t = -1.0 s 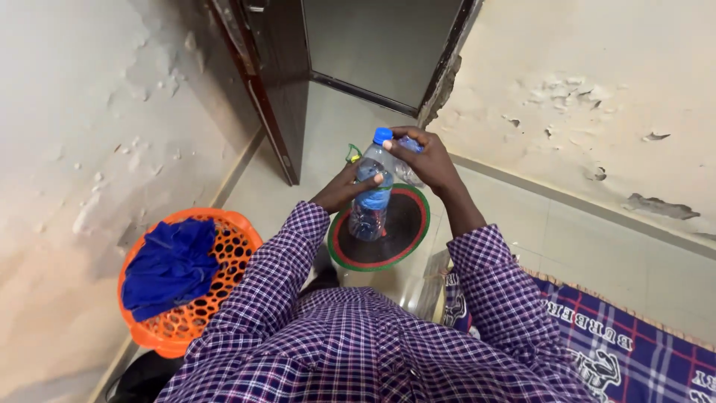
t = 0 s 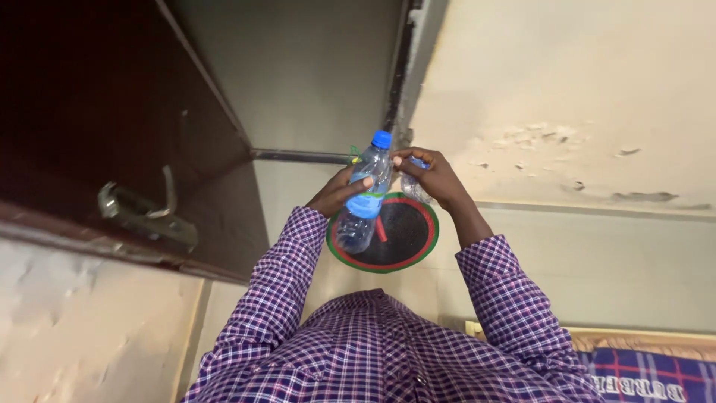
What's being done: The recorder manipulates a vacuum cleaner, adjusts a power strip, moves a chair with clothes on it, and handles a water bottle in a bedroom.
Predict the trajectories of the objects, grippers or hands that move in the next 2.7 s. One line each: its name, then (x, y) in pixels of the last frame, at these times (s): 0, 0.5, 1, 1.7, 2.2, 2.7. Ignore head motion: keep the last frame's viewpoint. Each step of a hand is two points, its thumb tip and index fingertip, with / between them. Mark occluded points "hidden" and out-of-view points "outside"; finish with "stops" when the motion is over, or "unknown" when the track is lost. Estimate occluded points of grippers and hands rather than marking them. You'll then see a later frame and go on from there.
clear water bottle with blue cap: (365, 195) (470, 197) (492, 259) (540, 330) (542, 354) (547, 332)
round black hand fan with red and green rim: (384, 231) (488, 231) (468, 288) outside outside outside
crumpled clear plastic wrapper: (415, 180) (515, 206) (542, 314) outside outside outside
left hand: (371, 182)/(381, 165) (486, 181)/(497, 189) (515, 259)/(514, 278) (558, 330)/(578, 330) (563, 361)/(581, 356) (556, 339)/(580, 328)
right hand: (397, 164)/(391, 160) (506, 188)/(504, 177) (523, 281)/(533, 272) outside outside (613, 388)/(613, 385)

